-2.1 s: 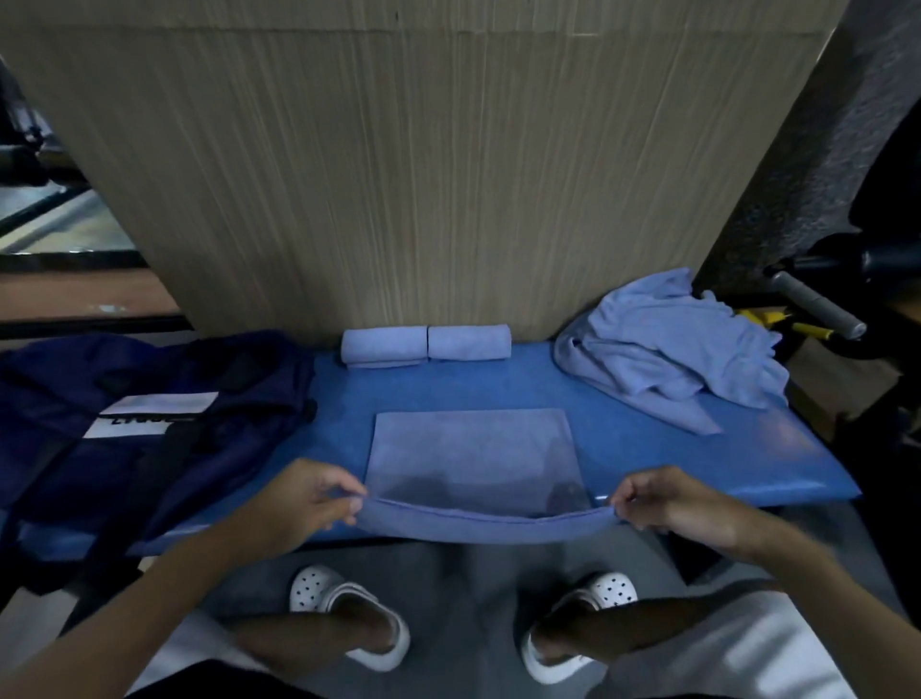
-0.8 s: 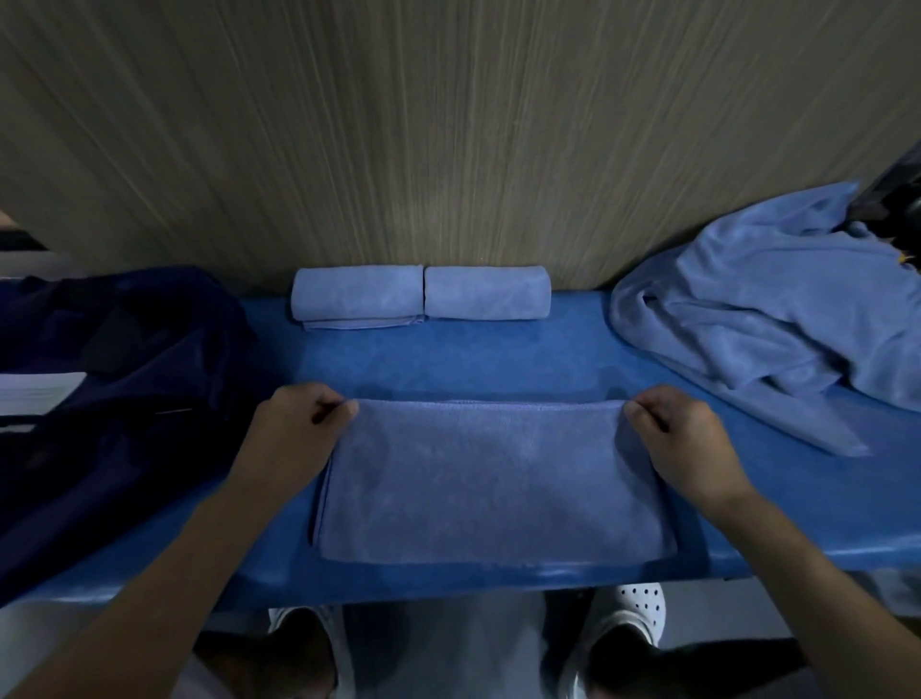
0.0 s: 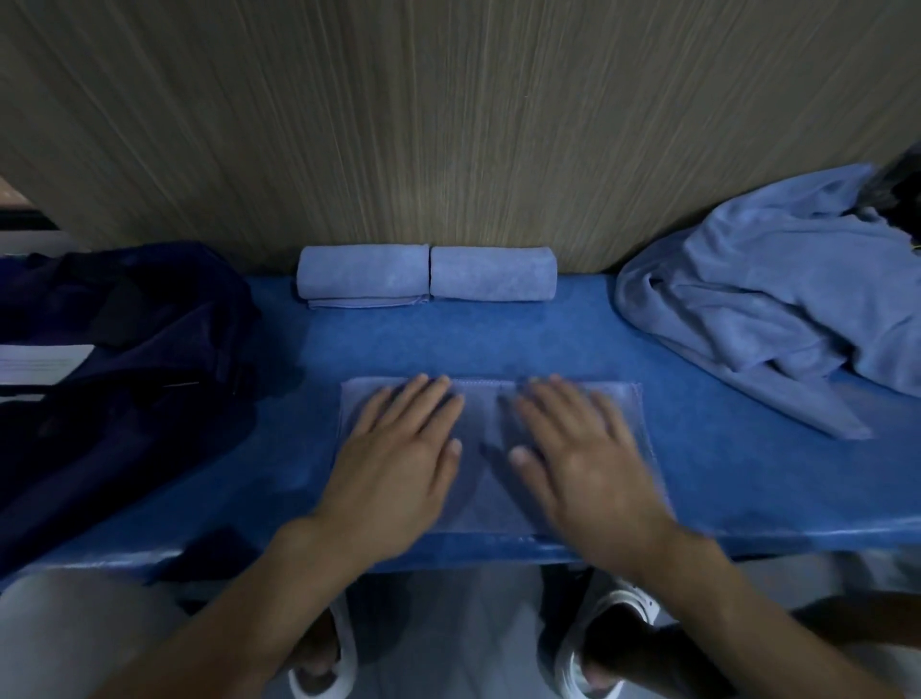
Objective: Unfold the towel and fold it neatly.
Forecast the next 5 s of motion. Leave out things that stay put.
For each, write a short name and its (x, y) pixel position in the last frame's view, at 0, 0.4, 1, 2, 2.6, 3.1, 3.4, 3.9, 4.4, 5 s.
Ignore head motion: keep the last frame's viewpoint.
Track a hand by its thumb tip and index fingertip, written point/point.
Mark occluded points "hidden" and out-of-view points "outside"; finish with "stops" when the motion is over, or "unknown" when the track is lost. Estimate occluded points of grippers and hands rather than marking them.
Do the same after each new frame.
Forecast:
blue microfiber towel: (492, 454) (485, 455) (488, 453) (485, 470) (488, 463) (489, 457) (490, 451) (491, 452) (489, 460) (490, 472)
left hand: (451, 437)/(452, 399) (416, 452)/(408, 388) (441, 467)/(441, 406) (435, 454)/(420, 424) (425, 393)/(412, 370) (427, 360)/(414, 360) (425, 355)/(416, 345) (419, 348)/(427, 336) (433, 373)/(438, 355) (414, 405)/(429, 403)
right hand: (520, 446)/(526, 402) (550, 447)/(555, 406) (535, 449)/(532, 406) (525, 488)/(538, 460) (532, 390)/(538, 379) (516, 373)/(539, 372) (514, 353)/(528, 356) (525, 350)/(529, 340) (536, 361)/(540, 354) (545, 395)/(530, 382)

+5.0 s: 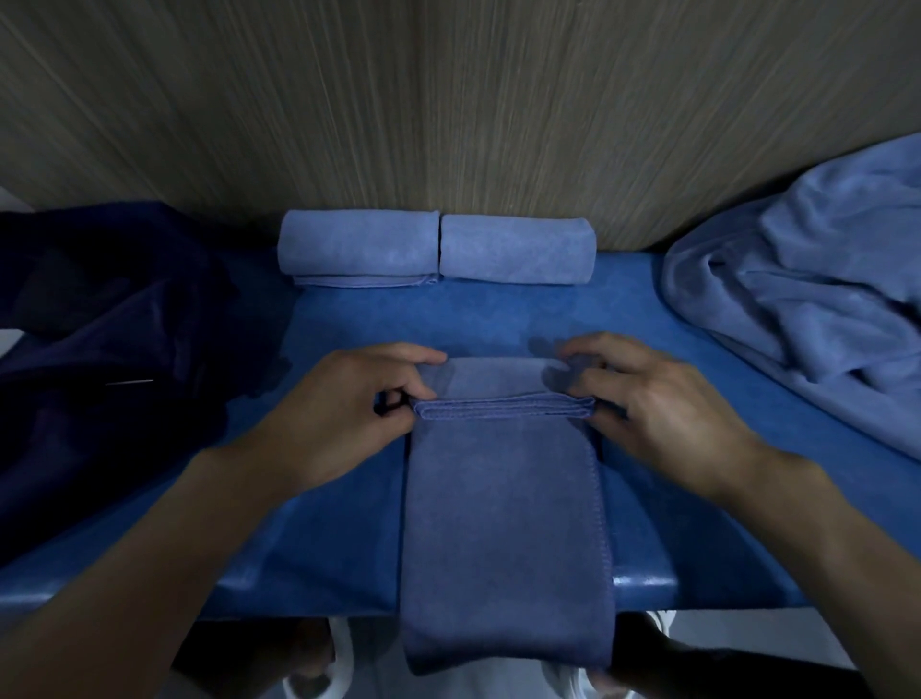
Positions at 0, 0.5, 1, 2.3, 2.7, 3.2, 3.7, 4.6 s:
blue microfiber towel: (507, 497) (506, 504) (505, 501) (506, 489) (507, 475) (505, 418) (511, 430) (388, 316)
left hand: (417, 411)/(435, 411) (437, 413)/(431, 427) (454, 428)/(446, 359) (474, 458)/(467, 379) (468, 470)/(450, 405) (450, 427)/(454, 387) (490, 466)/(503, 391) (366, 391)/(365, 334)
right hand: (577, 403)/(558, 387) (587, 406)/(578, 420) (555, 431)/(559, 350) (567, 435)/(570, 407) (553, 457)/(556, 418) (560, 441)/(561, 395) (536, 449)/(556, 427) (381, 350)/(438, 295)

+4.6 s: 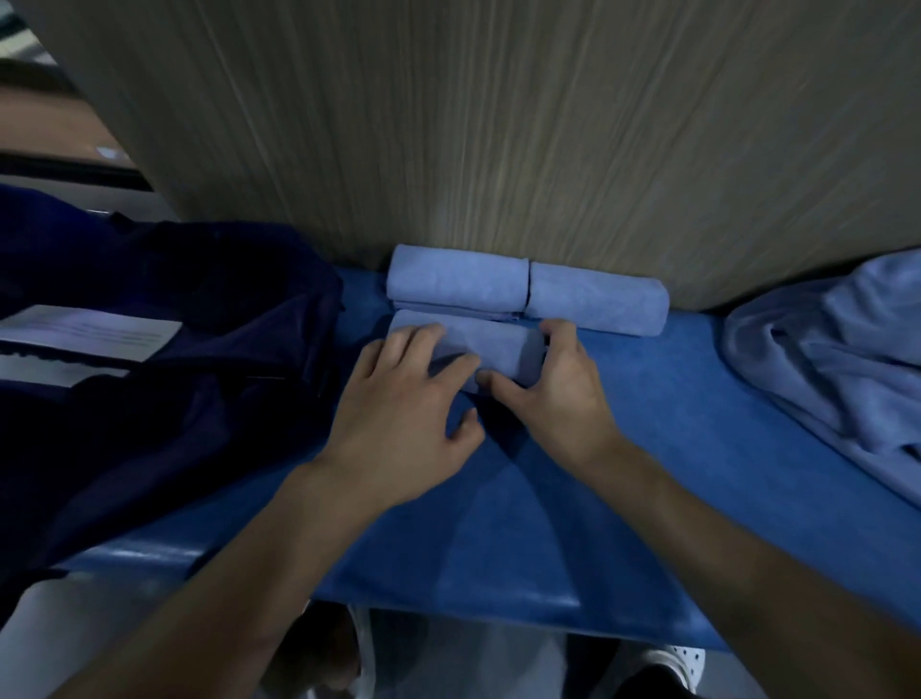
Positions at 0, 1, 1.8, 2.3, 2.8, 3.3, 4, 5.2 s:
blue microfiber towel: (472, 346) (437, 326) stops
blue microfiber towel: hidden hidden outside outside (757, 593) (634, 568) (678, 509) (713, 526)
left hand: (472, 410)/(465, 360) (564, 380)/(548, 323) (860, 318)/(865, 330) outside (636, 448)/(656, 453) (532, 509)/(479, 558) (571, 418)/(560, 434) (577, 551)/(570, 557)
right hand: (479, 376)/(530, 333) (616, 361)/(640, 337) outside outside (844, 596)/(823, 599) (679, 491)/(682, 476) outside/(907, 391) outside

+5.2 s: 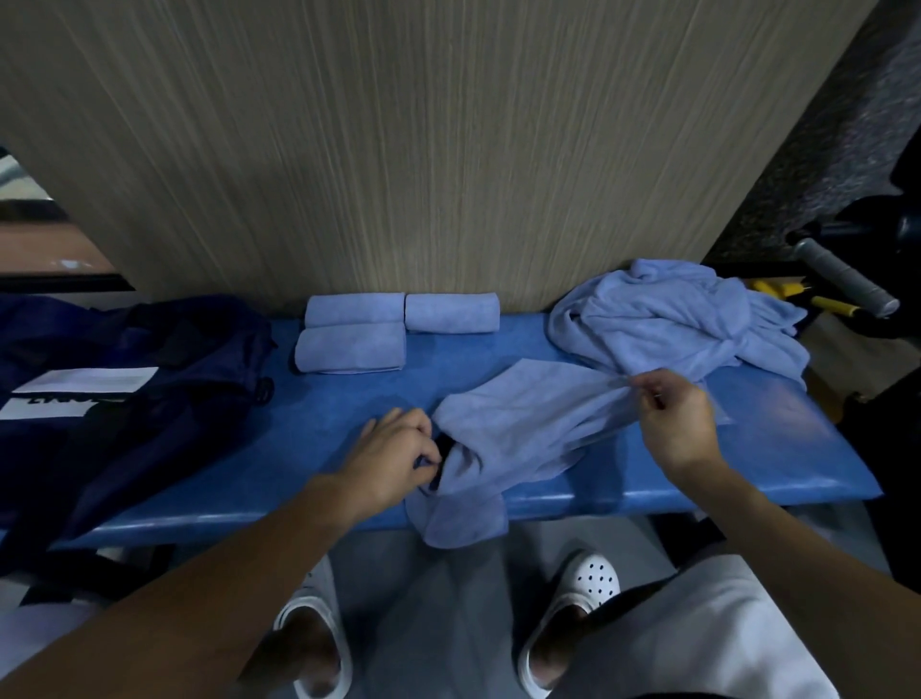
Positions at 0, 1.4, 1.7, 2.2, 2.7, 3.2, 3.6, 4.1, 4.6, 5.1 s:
blue microfiber towel: (515, 432) (517, 385) (525, 361) (517, 350) (523, 350) (552, 328) (570, 361) (536, 268) (504, 439) (494, 457)
left hand: (436, 465)/(433, 471) (403, 299)/(401, 289) (371, 237)/(377, 220) (341, 232)/(352, 210) (340, 234)/(350, 213) (351, 180)/(351, 187) (372, 192)/(361, 206) (352, 164)/(347, 166) (380, 436)/(372, 463) (412, 447)/(416, 450)
right hand: (645, 389)/(632, 386) (708, 313)/(698, 308) (728, 278)/(727, 259) (730, 238)/(749, 235) (751, 212)/(727, 213) (814, 191)/(812, 220) (818, 223)/(825, 257) (751, 216)/(749, 235) (649, 462)/(656, 481) (577, 449)/(568, 443)

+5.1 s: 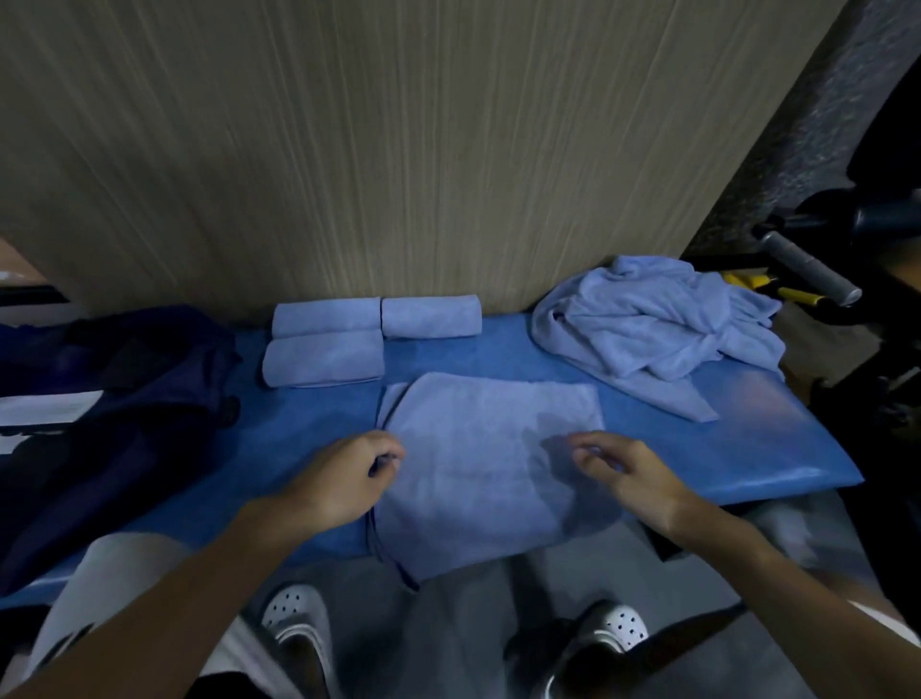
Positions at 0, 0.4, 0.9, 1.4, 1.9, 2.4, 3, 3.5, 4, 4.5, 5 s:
blue microfiber towel: (486, 468) (486, 468) (492, 468) (492, 463) (492, 470) (493, 467) (499, 461) (541, 425) (613, 307) (655, 367) (645, 330)
left hand: (397, 465)/(402, 467) (400, 416)/(400, 423) (411, 399)/(411, 402) (421, 395)/(418, 394) (385, 408)/(378, 412) (399, 414)/(396, 412) (403, 411)/(397, 408) (401, 330)/(398, 325) (347, 144)/(375, 130) (361, 124)/(369, 122) (334, 131)/(379, 127)
right hand: (572, 455)/(562, 450) (568, 416)/(574, 435) (591, 400)/(584, 373) (577, 399)/(567, 397) (574, 402)/(582, 409) (569, 407)/(573, 410) (587, 383)/(590, 388) (688, 320)/(691, 328) outside outside outside

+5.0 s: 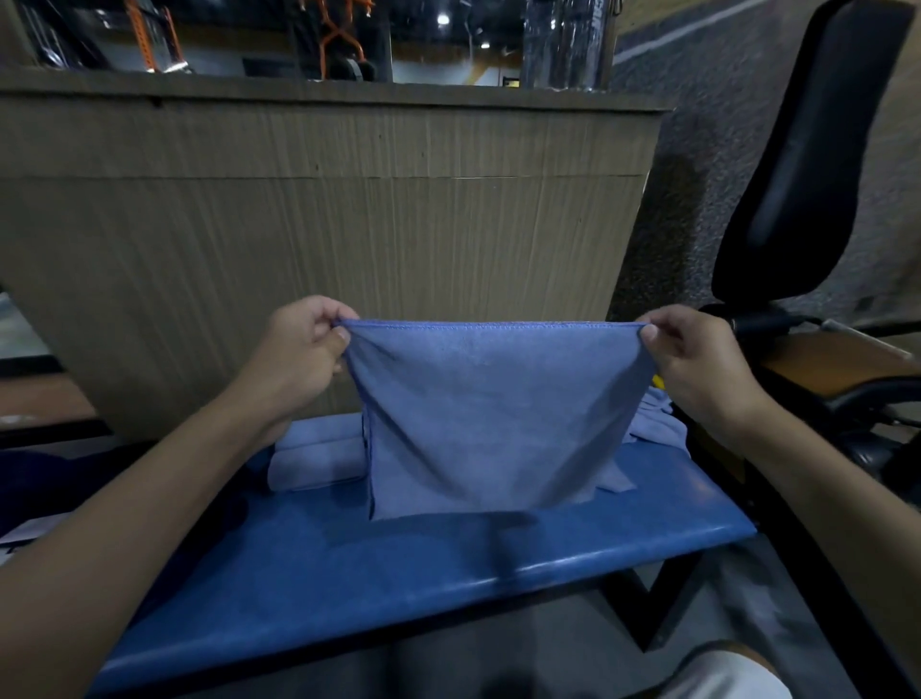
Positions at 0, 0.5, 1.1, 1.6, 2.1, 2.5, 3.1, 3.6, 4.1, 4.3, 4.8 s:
blue microfiber towel: (492, 415) (484, 442) (500, 459) (480, 387) (468, 559) (466, 530) (464, 523) stops
left hand: (338, 329)/(360, 329) (354, 336)/(365, 349) (369, 377)/(378, 385) (357, 326)/(366, 329) (364, 606)/(374, 603) (363, 523)/(370, 523) (378, 484)/(377, 483) (380, 478)/(376, 480) (380, 523)/(369, 498) (378, 545)/(372, 507) (380, 526)/(384, 507)
right hand: (644, 324)/(630, 332) (639, 328)/(635, 346) (648, 363)/(642, 381) (616, 330)/(605, 333) (613, 591)/(601, 598) (581, 512)/(572, 519) (545, 475)/(542, 477) (543, 468)/(544, 472) (546, 508)/(557, 488) (557, 529)/(565, 497) (565, 523)/(568, 495)

